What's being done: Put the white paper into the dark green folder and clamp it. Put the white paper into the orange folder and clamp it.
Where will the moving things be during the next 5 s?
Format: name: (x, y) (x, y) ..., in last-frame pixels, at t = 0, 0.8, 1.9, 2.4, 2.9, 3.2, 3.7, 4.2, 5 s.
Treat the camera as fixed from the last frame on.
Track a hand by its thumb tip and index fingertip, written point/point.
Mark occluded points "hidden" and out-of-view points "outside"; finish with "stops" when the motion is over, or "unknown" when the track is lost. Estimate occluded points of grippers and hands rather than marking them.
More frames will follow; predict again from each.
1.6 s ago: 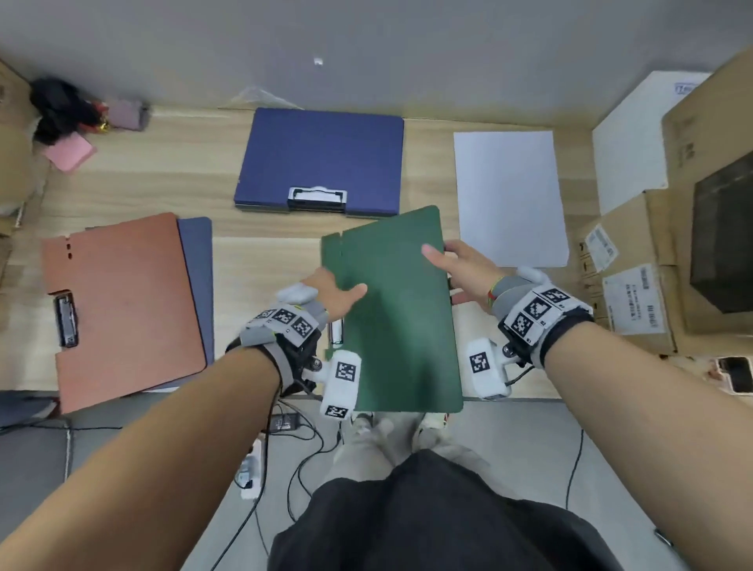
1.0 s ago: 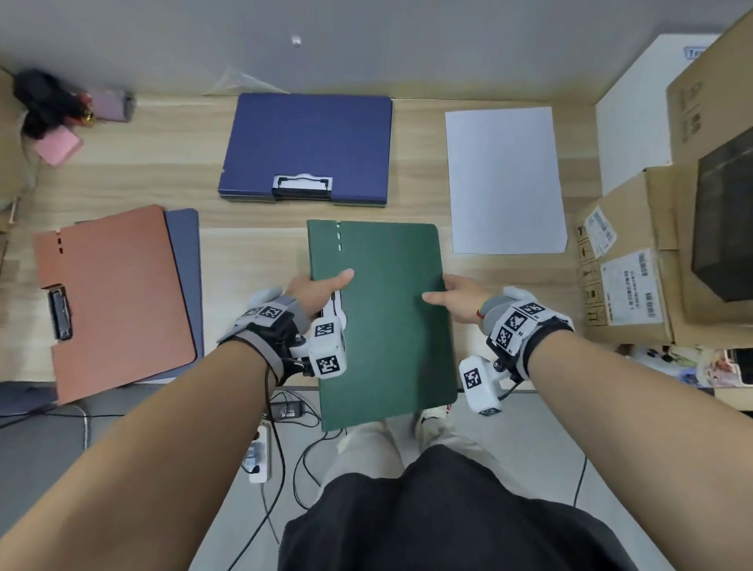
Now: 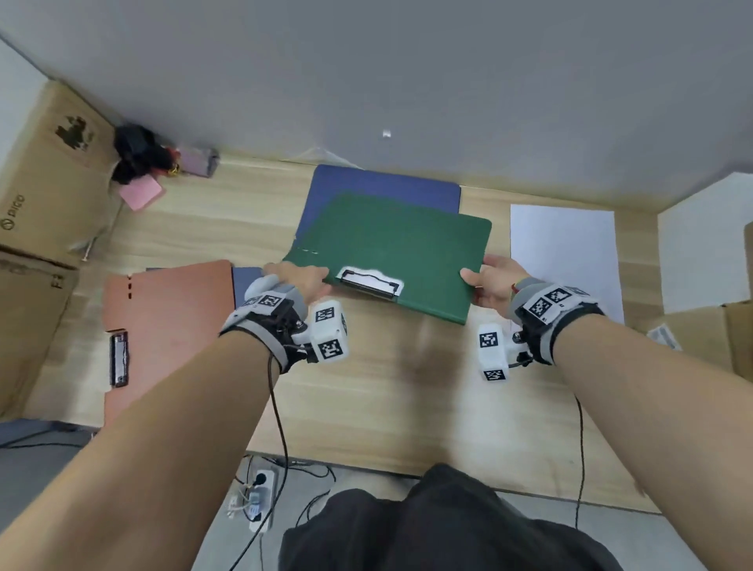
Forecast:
dark green folder: (394, 253) (379, 220) stops
orange folder: (168, 330) (168, 330) (168, 330) (168, 330) (168, 330) (168, 330) (168, 330) (168, 330) (210, 333)
white paper sheet: (566, 259) (566, 259) (566, 259) (566, 259) (537, 280) (560, 254) (497, 256) (425, 309) (293, 338)
left hand: (324, 265)/(310, 267) (325, 263)/(291, 248) (404, 235)/(393, 217) (506, 328)/(478, 299) (528, 317)/(513, 306) (515, 305)/(525, 295) (462, 307)/(461, 303) (300, 353)/(306, 353) (183, 397)/(105, 393)
right hand: (462, 277)/(459, 263) (430, 241)/(448, 236) (508, 260)/(536, 252) (532, 318)/(549, 302) (537, 326)/(544, 309) (581, 301)/(617, 299) (552, 276)/(546, 274) (453, 313)/(466, 309) (282, 338)/(300, 336)

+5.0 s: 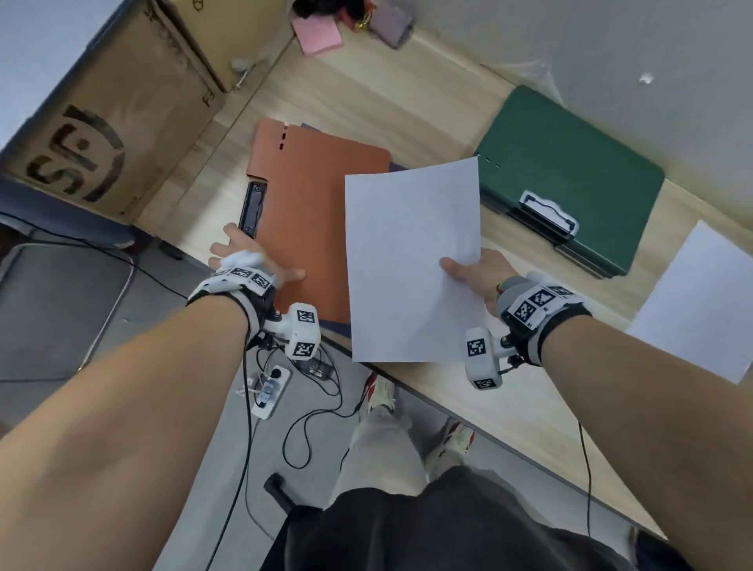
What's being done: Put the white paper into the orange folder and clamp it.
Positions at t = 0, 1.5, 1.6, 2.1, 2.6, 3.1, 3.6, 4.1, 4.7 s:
orange folder: (311, 221) (495, 338) (494, 339) (493, 346) (491, 353) (507, 357) (500, 371) (452, 334) (440, 329)
white paper sheet: (414, 261) (619, 407) (624, 408) (643, 422) (648, 408) (664, 392) (607, 390) (573, 369) (550, 366)
left hand: (307, 274)/(232, 237) (508, 373)/(461, 363) (507, 377)/(478, 341) (551, 358)/(580, 298) (586, 357)/(590, 292) (713, 309)/(611, 290) (699, 310)/(665, 297) (514, 218)/(531, 213) (478, 312)/(479, 313)
right hand: (438, 258)/(448, 264) (659, 423)/(658, 424) (666, 424)/(664, 428) (688, 436)/(683, 444) (696, 422)/(684, 435) (722, 414)/(701, 428) (648, 395)/(643, 397) (632, 382)/(638, 380) (593, 378)/(592, 376)

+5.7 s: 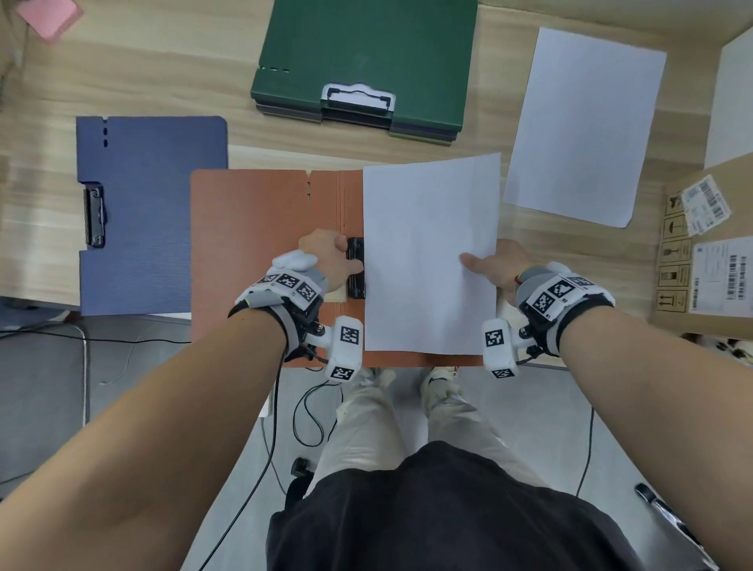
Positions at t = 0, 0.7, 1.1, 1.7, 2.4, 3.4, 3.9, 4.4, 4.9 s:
orange folder: (341, 265) (342, 266) (342, 266) (343, 265) (342, 265) (341, 265) (341, 270) (334, 267) (323, 274)
white paper sheet: (431, 255) (427, 257) (420, 259) (416, 260) (416, 260) (417, 264) (419, 268) (413, 269) (413, 269)
left hand: (358, 263)/(348, 251) (355, 262)/(347, 250) (354, 263)/(347, 250) (361, 262)/(349, 250) (370, 258)/(346, 255) (366, 263)/(350, 258) (343, 259)/(297, 246) (254, 256)/(171, 241) (307, 114)/(271, 149)
right hand: (460, 253)/(470, 250) (457, 253)/(470, 250) (446, 250)/(465, 254) (451, 253)/(468, 256) (447, 253)/(468, 259) (461, 275)/(480, 277) (451, 259)/(464, 251) (370, 263)/(381, 232) (360, 212)/(373, 218)

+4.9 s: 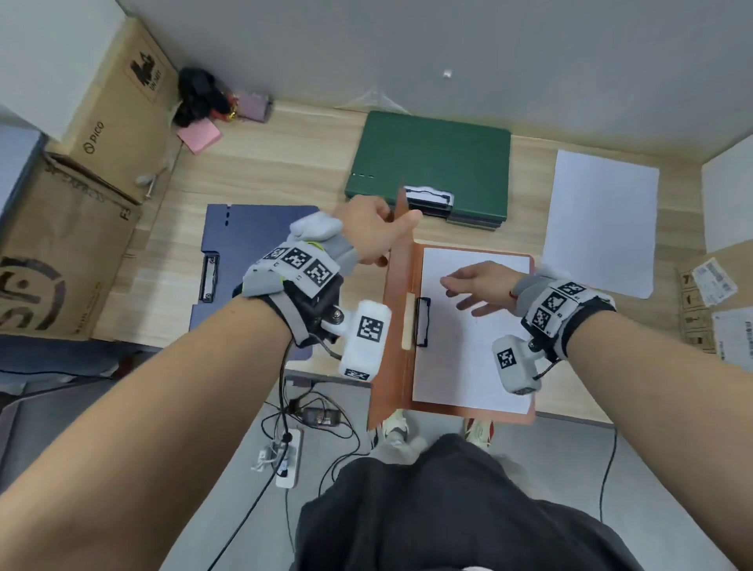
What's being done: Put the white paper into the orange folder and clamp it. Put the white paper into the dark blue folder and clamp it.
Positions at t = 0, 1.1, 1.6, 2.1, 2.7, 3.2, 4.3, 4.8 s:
orange folder: (418, 324) (478, 330) (480, 233) (437, 171) (430, 160) stops
white paper sheet: (601, 221) (601, 221) (601, 221) (601, 221) (601, 221) (601, 221) (544, 293) (504, 244)
left hand: (416, 211)/(385, 232) (462, 280)/(434, 291) (442, 180)/(419, 172) (388, 177)/(351, 190) (371, 182)/(336, 177) (362, 179)/(347, 164) (551, 283)/(539, 276) (499, 244)/(487, 240)
right hand: (439, 278)/(443, 284) (520, 297)/(530, 302) (538, 247)/(531, 269) (506, 201)/(505, 199) (479, 193)/(496, 187) (483, 192)/(506, 185) (568, 309)/(545, 302) (573, 249)/(571, 254)

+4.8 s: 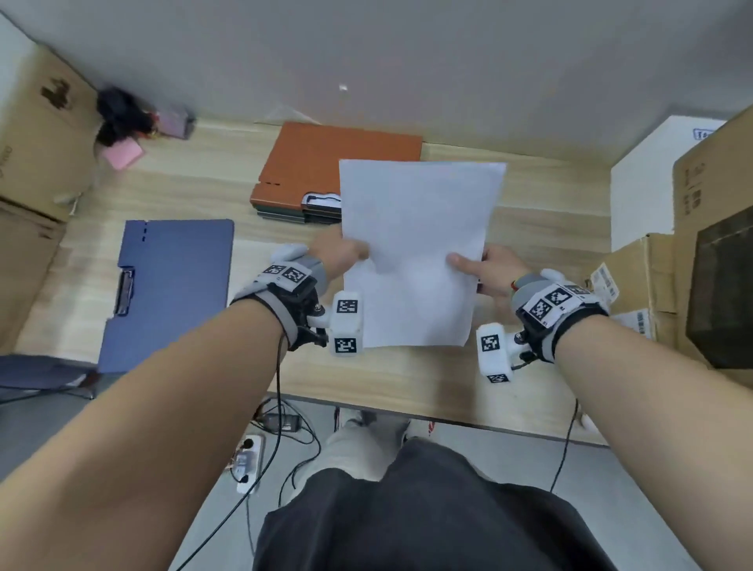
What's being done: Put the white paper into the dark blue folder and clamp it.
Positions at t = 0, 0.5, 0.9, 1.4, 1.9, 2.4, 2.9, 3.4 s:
dark blue folder: (169, 292) (196, 284) (219, 288) (279, 319) (366, 312) (363, 310) (360, 310) (381, 313)
white paper sheet: (416, 252) (330, 291) (308, 300) (364, 311) (456, 346) (487, 352) (482, 357) (498, 339)
left hand: (369, 256)/(368, 251) (189, 308)/(163, 307) (170, 338)/(123, 314) (235, 374)/(196, 333) (340, 381)/(314, 325) (372, 378)/(394, 327) (372, 354)/(327, 309) (366, 292)/(339, 308)
right hand: (448, 259)/(455, 263) (327, 282)/(335, 286) (288, 288)/(299, 291) (343, 303)/(357, 308) (463, 340)/(476, 350) (506, 354)/(516, 361) (505, 356)/(513, 364) (507, 338)/(524, 352)

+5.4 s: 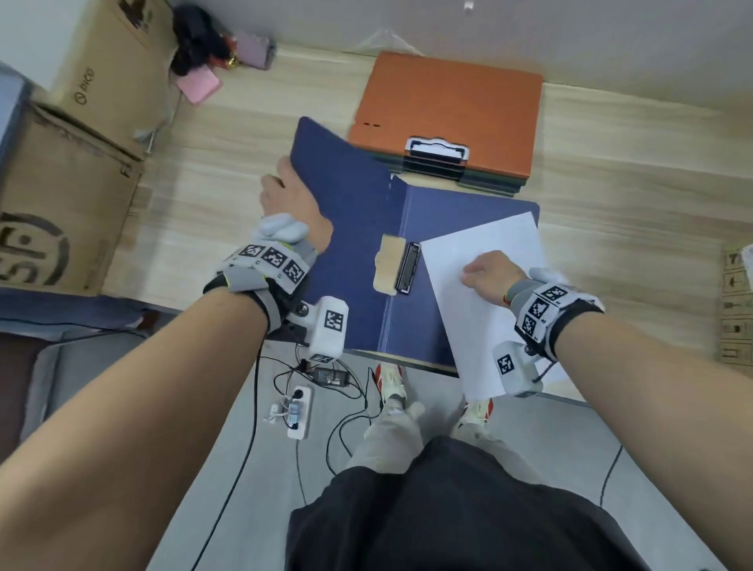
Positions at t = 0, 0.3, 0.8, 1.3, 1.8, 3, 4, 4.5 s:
white paper sheet: (494, 300) (494, 302) (495, 303) (505, 283) (479, 282) (469, 276) stops
left hand: (290, 192)/(281, 151) (309, 254)/(290, 225) (406, 273)/(396, 264) (421, 280)/(400, 257) (417, 275)/(401, 262) stops
right hand: (466, 277)/(471, 281) (468, 277)/(467, 276) (517, 291)/(562, 270) (531, 278)/(538, 278) (504, 276)/(514, 278) (498, 265)/(528, 269) (516, 270)/(527, 274) (512, 269)/(526, 274)

